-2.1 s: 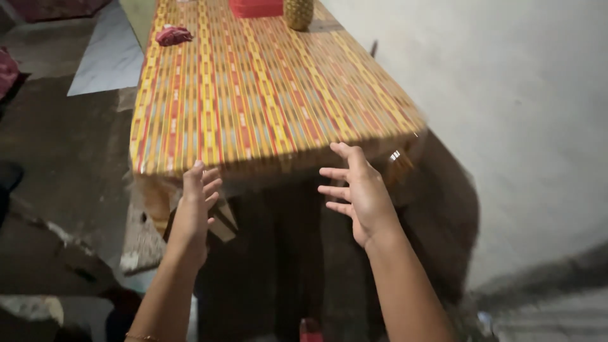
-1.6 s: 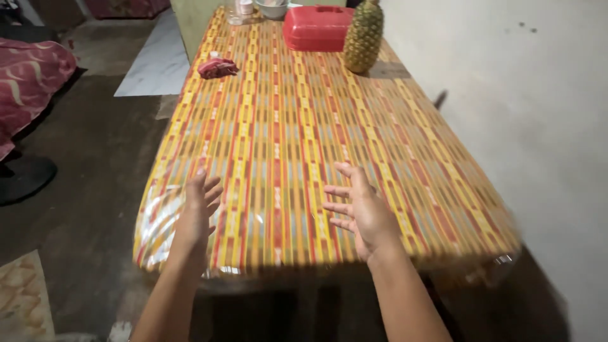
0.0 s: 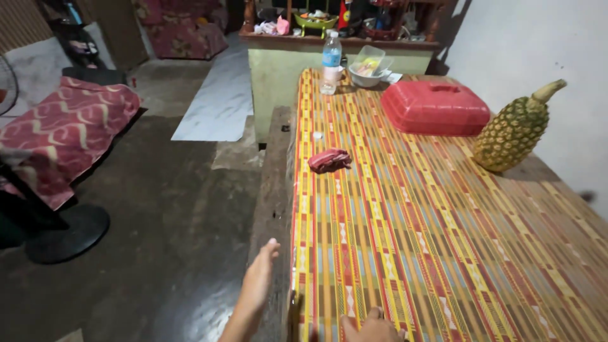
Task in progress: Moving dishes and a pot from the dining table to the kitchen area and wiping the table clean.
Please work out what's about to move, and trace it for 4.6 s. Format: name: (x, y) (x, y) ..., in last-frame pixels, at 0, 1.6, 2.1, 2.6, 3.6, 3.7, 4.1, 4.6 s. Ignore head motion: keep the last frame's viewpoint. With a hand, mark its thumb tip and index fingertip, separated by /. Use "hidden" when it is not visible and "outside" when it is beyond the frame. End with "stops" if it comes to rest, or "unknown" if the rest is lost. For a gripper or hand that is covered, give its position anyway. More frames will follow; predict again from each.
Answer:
red striped cloth: (330, 161) (330, 161) (330, 161) (331, 170) (342, 123) (342, 115) (369, 123) (390, 141)
left hand: (273, 245)/(280, 245) (250, 145)/(264, 157) (278, 156)/(284, 153) (314, 167)/(328, 147) (323, 113)/(327, 108) (326, 111)/(330, 107) (331, 105)/(338, 94) (361, 116)/(371, 113)
right hand: (343, 315)/(378, 311) (355, 283)/(377, 332) unknown

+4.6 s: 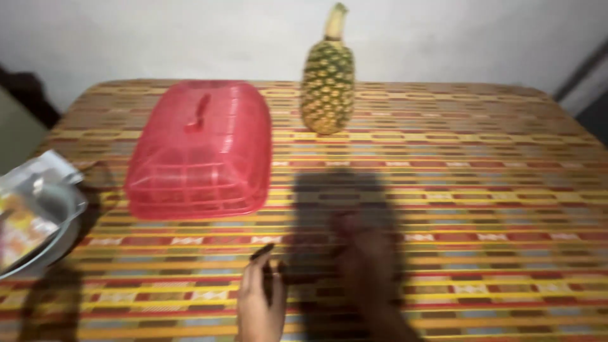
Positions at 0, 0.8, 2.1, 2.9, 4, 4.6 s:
red striped cloth: (346, 231) (414, 197) (503, 181) (504, 136) hidden (374, 255)
left hand: (274, 272)/(270, 250) (313, 294)/(303, 277) (350, 294)/(334, 266) (348, 288)/(333, 268) (382, 319)/(374, 290) outside
right hand: (340, 243)/(339, 222) (415, 204)/(417, 189) (488, 185)/(480, 170) (495, 137)/(498, 131) unknown

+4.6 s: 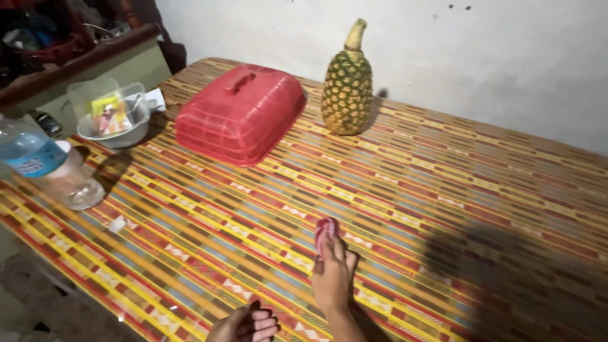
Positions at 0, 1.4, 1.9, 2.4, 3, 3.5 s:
red striped cloth: (327, 236) (202, 283) (221, 302) (179, 296) (219, 241) (157, 205)
right hand: (322, 264)/(324, 234) (193, 283)/(189, 282) (219, 317)/(220, 271) (197, 311)/(175, 283) (213, 262)/(221, 229) (145, 223)/(166, 197)

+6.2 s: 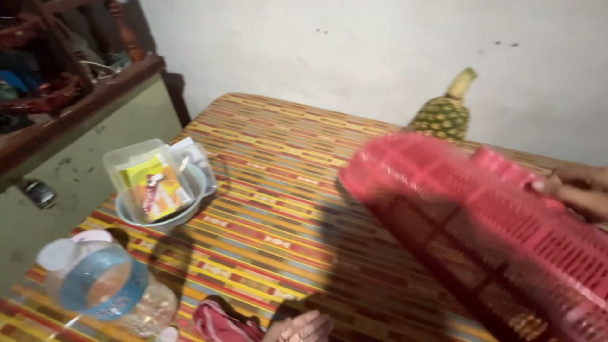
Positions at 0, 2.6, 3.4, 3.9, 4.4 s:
red striped cloth: (226, 324) outside outside outside outside
red plastic food cover: (485, 228) (505, 253) stops
left hand: (291, 321)/(298, 325) outside outside outside outside
right hand: (532, 183)/(536, 193) outside outside outside outside

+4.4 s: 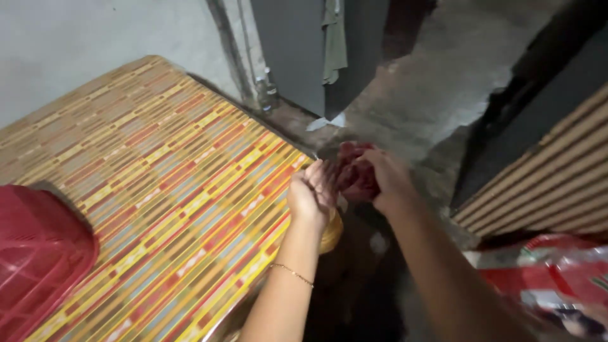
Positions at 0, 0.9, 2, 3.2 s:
red striped cloth: (356, 172) (418, 11) outside outside
left hand: (306, 170)/(322, 158) (366, 16)/(374, 19) outside outside
right hand: (349, 156)/(359, 155) outside outside outside

